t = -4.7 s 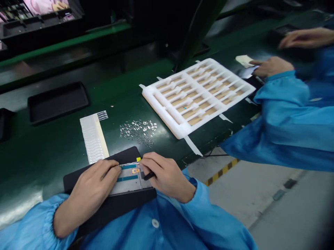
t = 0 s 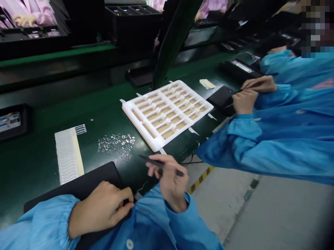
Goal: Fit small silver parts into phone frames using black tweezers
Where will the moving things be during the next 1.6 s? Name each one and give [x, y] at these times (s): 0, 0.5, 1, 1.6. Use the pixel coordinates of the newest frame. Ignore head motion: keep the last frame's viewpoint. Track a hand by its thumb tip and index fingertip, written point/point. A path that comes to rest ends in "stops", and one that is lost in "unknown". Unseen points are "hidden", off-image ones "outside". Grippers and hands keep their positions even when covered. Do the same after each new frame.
black tweezers: [161, 165] [137, 148] [139, 146] [135, 145]
right hand: [164, 160]/[151, 159] [130, 149]/[129, 146] [129, 147]/[128, 143] [127, 144]/[126, 143]

